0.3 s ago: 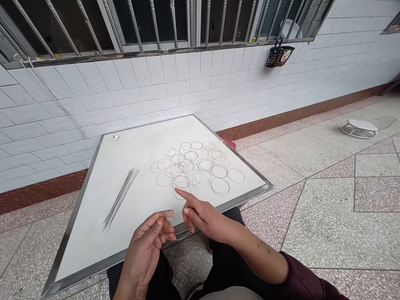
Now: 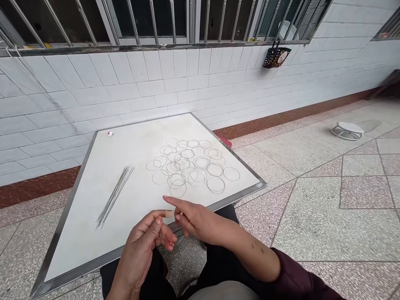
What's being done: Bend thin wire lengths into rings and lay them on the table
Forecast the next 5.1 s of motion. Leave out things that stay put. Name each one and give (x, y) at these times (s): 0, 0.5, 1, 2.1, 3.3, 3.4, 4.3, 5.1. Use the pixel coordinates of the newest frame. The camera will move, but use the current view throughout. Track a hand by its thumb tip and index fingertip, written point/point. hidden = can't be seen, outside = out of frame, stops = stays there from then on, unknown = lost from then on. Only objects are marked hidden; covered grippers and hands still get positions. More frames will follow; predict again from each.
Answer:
thin wire ring: (176, 227) (172, 224) (172, 223) (174, 221) (180, 227) (180, 228) (182, 231) (185, 231)
left hand: (163, 214)/(173, 214) (161, 212)/(161, 202) (167, 217)/(169, 208) (166, 214)/(169, 210) (172, 216)/(178, 223) (171, 216)/(177, 220) (173, 226)/(173, 231) (175, 223)/(174, 228)
right hand: (180, 219)/(164, 199) (182, 224)/(164, 213) (185, 221)/(168, 213) (179, 212)/(169, 217) (175, 216)/(168, 219) (177, 215)/(168, 219) (177, 222)/(171, 220) (182, 213)/(174, 219)

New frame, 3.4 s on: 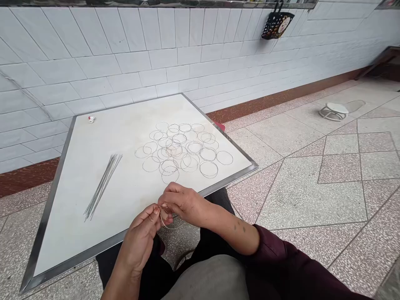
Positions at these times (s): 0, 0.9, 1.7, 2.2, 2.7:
left hand: (161, 207)/(167, 210) (164, 217)/(164, 221) (165, 213)/(164, 219) (167, 216)/(165, 219) (167, 212)/(167, 212)
right hand: (168, 204)/(158, 209) (167, 212)/(161, 211) (173, 203)/(165, 209) (171, 207)/(165, 212) (171, 204)/(166, 208)

